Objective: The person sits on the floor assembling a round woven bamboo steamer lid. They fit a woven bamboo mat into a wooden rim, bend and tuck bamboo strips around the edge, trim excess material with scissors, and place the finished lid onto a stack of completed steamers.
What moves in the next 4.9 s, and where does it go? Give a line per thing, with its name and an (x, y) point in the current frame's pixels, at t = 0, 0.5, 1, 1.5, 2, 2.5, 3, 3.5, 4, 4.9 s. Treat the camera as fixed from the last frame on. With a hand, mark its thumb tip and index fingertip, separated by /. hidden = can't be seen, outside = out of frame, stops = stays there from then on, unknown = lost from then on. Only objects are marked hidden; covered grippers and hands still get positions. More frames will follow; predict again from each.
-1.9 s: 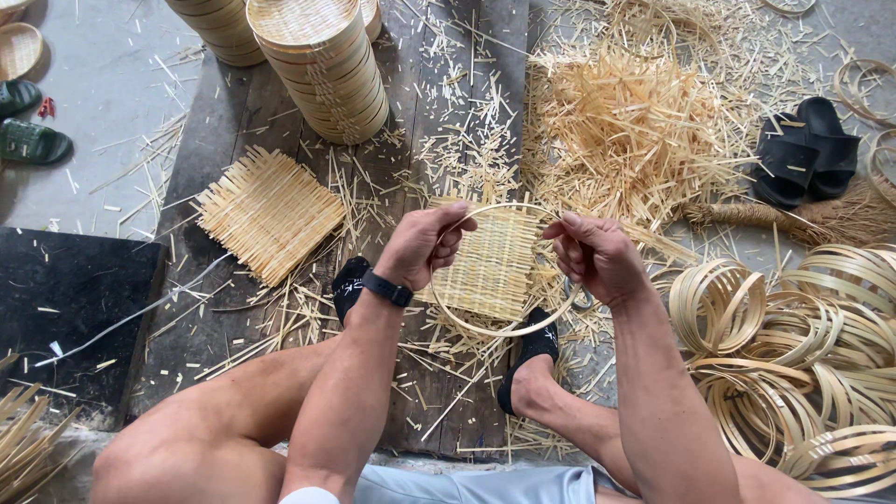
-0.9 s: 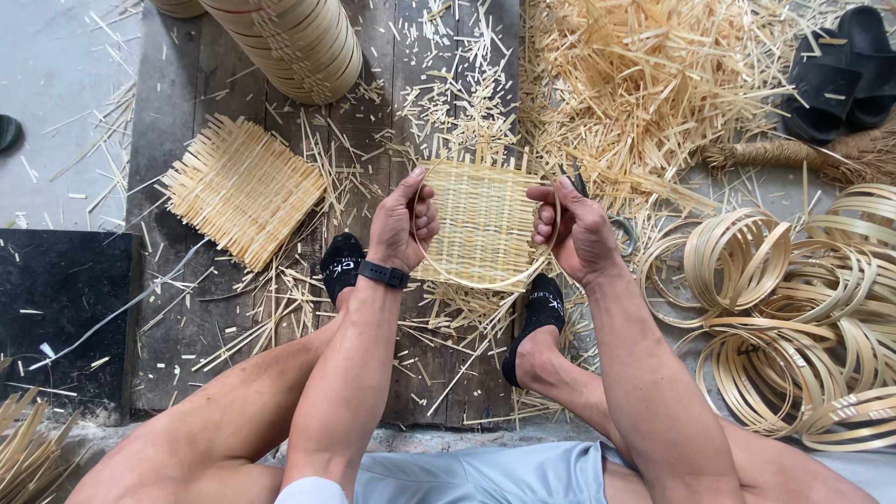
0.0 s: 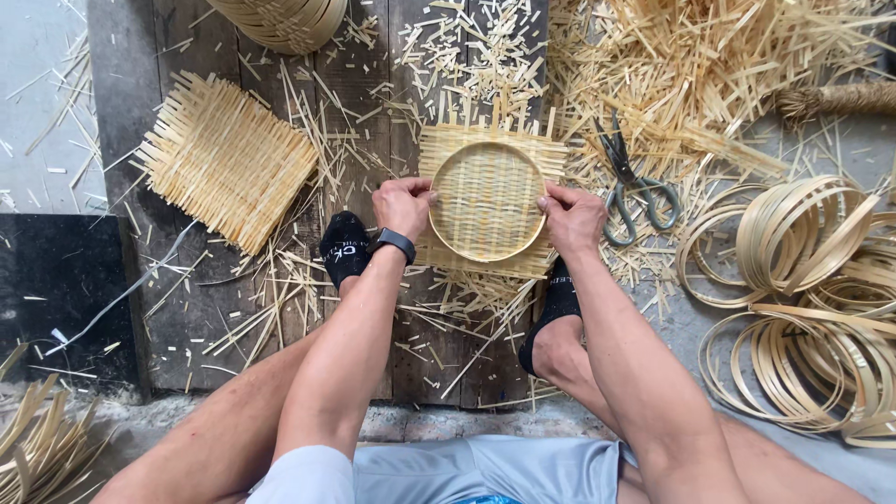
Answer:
woven bamboo mat: (487, 200) (487, 200) (487, 200) (487, 200) (499, 187) (502, 183) (487, 204) (491, 202) (499, 204) (499, 197)
large metal scissors: (630, 182) (630, 182) (630, 182) (630, 182) (630, 182) (630, 182) (630, 182) (630, 182) (624, 188) (598, 250)
left hand: (433, 192)/(427, 181) (432, 195)/(427, 182) (437, 199)/(426, 191) (437, 191)/(428, 188) (488, 151)/(488, 134) (487, 157)/(489, 148) (484, 153)/(484, 158) (504, 174)/(486, 151) (464, 240)/(474, 227) (513, 223)/(511, 167)
right hand: (542, 200)/(549, 183) (537, 186)/(545, 177) (536, 188)/(543, 182) (539, 189)/(548, 183) (452, 255)/(461, 195) (455, 264)/(460, 208) (503, 155)/(504, 160) (578, 135)/(581, 146) (617, 213)/(622, 206) (580, 277)/(606, 271)

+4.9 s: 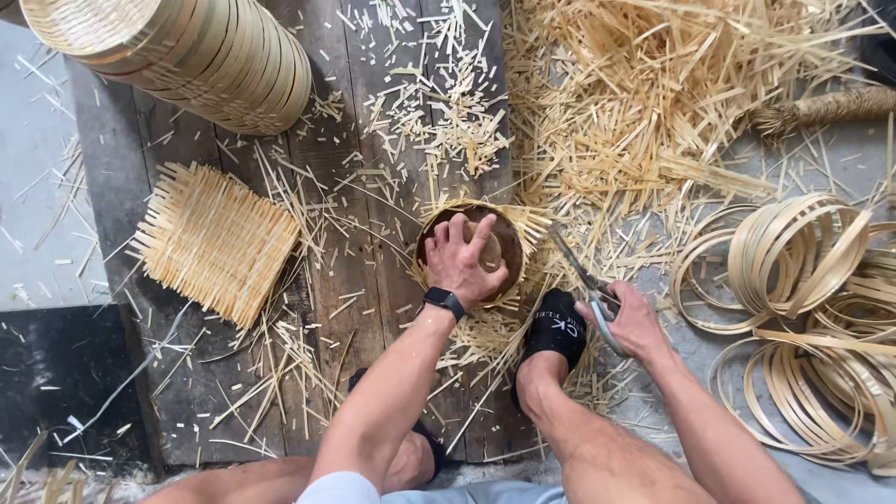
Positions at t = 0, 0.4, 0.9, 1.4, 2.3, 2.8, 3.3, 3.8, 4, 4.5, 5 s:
large metal scissors: (591, 286) (558, 273) (556, 243) (555, 236) (547, 233) (549, 232) (550, 232) (545, 231) stops
left hand: (503, 266)/(492, 213) (517, 260)/(461, 213) (498, 249)/(443, 197) (515, 270)/(455, 220) (495, 289)/(484, 215) (500, 283)/(489, 217) (481, 295)/(496, 230) (504, 287)/(468, 216) (495, 293)/(487, 222) (476, 305)/(499, 242) (484, 302)/(485, 231)
right hand: (578, 310)/(606, 299) (560, 295)/(588, 281) (564, 265)/(593, 247) (564, 260)/(591, 235) (573, 253)/(591, 239) (572, 246)/(585, 231) (572, 235)/(589, 236) (575, 243)/(587, 233) (558, 247)/(580, 232) (560, 228)/(576, 226) (567, 250)/(580, 233)

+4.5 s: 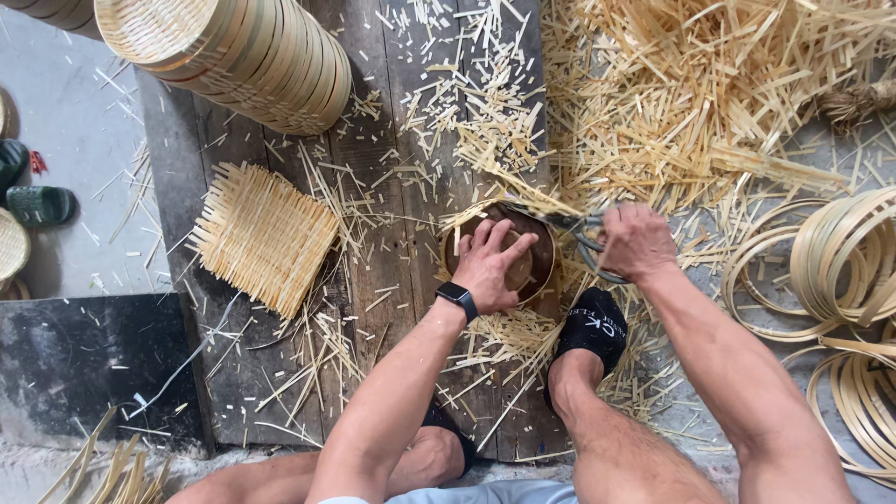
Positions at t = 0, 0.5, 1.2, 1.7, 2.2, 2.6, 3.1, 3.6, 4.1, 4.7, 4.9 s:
bamboo hoop: (498, 256) (496, 252) (506, 255) (503, 256) (507, 262) (509, 265) (515, 265) (517, 267) (512, 267) (523, 258) (521, 260)
woven bamboo mat: (498, 256) (496, 252) (506, 255) (503, 256) (507, 262) (509, 265) (515, 265) (517, 267) (512, 267) (523, 258) (521, 260)
large metal scissors: (575, 224) (576, 224) (575, 218) (583, 229) (583, 229) (583, 227) (673, 201) stops
round wooden mold: (501, 258) (499, 250) (512, 253) (514, 251) (521, 251) (522, 253) (515, 261) (505, 271) stops
left hand: (509, 301)/(534, 238) (517, 299)/(519, 227) (508, 300)/(529, 237) (514, 294)/(524, 231) (533, 296)/(507, 223) (520, 299)/(522, 227) (508, 208)/(500, 212) (522, 213)/(511, 211) (471, 259)/(466, 255) (487, 286)/(478, 279) (495, 284)/(493, 277)
right hand: (598, 224)/(615, 222) (606, 247)/(619, 229) (605, 237)/(619, 226) (612, 234)/(630, 231) (610, 240)/(624, 225) (619, 236)/(631, 237) (570, 255)/(573, 245) (558, 248)/(561, 250) (562, 271)/(563, 269) (555, 276)/(552, 278) (553, 280)/(550, 286)

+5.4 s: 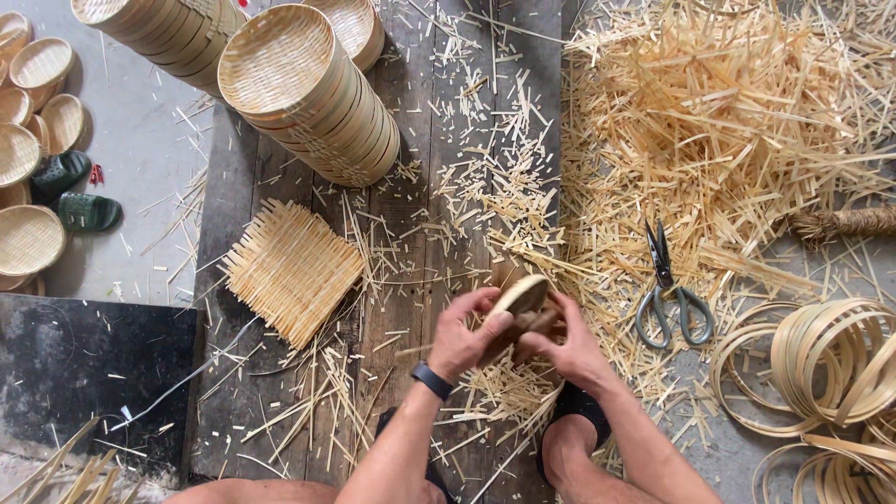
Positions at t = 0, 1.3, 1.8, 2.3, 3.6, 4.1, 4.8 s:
bamboo hoop: (512, 315) (494, 301) (505, 296) (292, 56) (266, 75) stops
woven bamboo mat: (512, 311) (494, 301) (505, 296) (292, 56) (266, 75) stops
round wooden mold: (529, 323) (558, 318) (520, 329) (520, 329) (520, 329) (520, 329) hidden
woven bamboo mat: (293, 272) (293, 272) (293, 272) (293, 272) (295, 265) (277, 256) (513, 313)
left hand: (505, 319)/(496, 291) (451, 255)/(455, 253) (545, 341)/(546, 317) (295, 104)/(318, 105) (349, 311)/(314, 279) (306, 273)/(305, 278) (468, 313)/(440, 298)
right hand: (530, 336)/(557, 296) (563, 338)/(562, 349) (561, 356)/(562, 349) (572, 354)/(572, 347) (572, 355)/(573, 349) (568, 353)/(568, 347) (560, 325)/(564, 319)

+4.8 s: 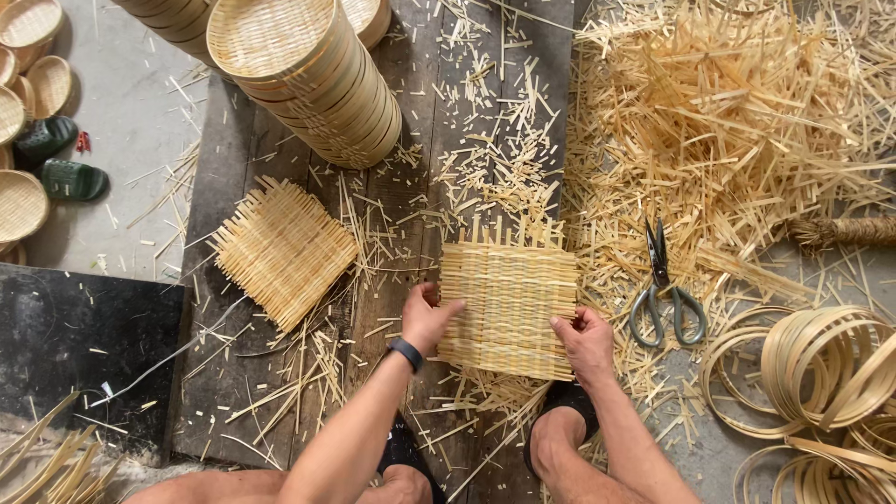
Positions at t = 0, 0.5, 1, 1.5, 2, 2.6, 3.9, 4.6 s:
woven bamboo mat: (507, 305) (507, 301) (490, 304) (490, 303) (490, 296) (487, 308) stops
bamboo hoop: hidden hidden hidden hidden hidden outside (790, 475) (581, 484)
left hand: (461, 303)/(433, 287) (458, 302)/(449, 295) (440, 311)/(426, 298) (479, 351)/(455, 347) (448, 348)/(447, 348) (478, 378)/(475, 379) (678, 393)/(703, 373) (521, 309)/(508, 372)
right hand: (553, 319)/(557, 313) (554, 320)/(559, 313) (536, 324)/(543, 316) (528, 323)/(535, 321) (510, 309)/(525, 302) outside (775, 396)/(796, 373) (543, 399)/(538, 390)

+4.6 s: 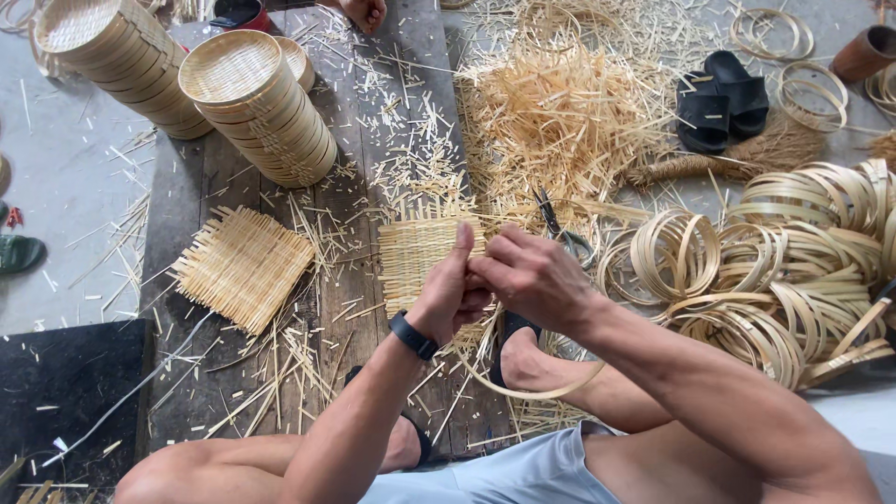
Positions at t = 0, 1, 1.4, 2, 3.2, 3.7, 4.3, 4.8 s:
bamboo hoop: (529, 333) (457, 273) (411, 223) (442, 253) (455, 275) (457, 278) (446, 275) (443, 258)
left hand: (459, 225)/(460, 278) (393, 236)/(411, 240) (431, 260)/(414, 229) (491, 288)/(491, 277) (387, 251)/(407, 254) (395, 241)/(393, 268) (400, 277)/(397, 262) (373, 249)/(387, 240)
right hand: (488, 275)/(481, 263) (533, 221)/(512, 232) (597, 215)/(523, 195) (589, 225)/(517, 206) (518, 230)/(498, 244) (509, 227)/(505, 251) (490, 271)/(495, 266) (491, 235)/(486, 233)

